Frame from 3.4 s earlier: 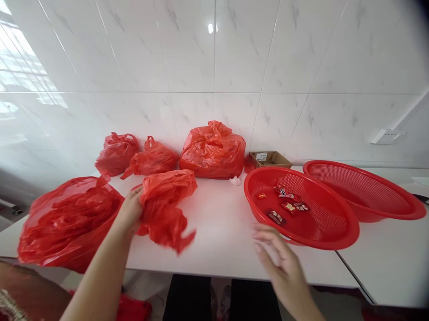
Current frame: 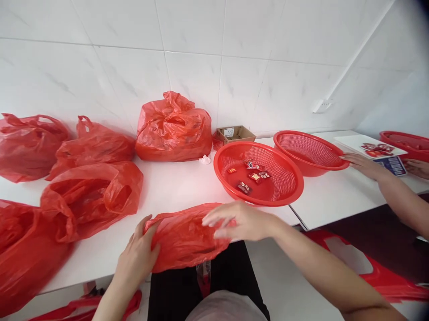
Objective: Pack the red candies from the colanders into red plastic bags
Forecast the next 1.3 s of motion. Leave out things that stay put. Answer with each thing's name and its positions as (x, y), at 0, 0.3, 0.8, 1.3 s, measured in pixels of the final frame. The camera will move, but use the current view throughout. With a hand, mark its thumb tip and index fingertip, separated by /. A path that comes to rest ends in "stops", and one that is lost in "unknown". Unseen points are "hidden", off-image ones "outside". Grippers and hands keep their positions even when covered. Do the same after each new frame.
empty red plastic bag: (188, 237) (201, 232) (209, 246) (211, 240)
left hand: (153, 239)/(160, 220) (164, 239)/(169, 215) (169, 246)/(178, 219) (172, 244)/(177, 216)
right hand: (217, 226)/(205, 218) (242, 191)/(236, 182) (249, 194)/(243, 193) (246, 179)/(242, 175)

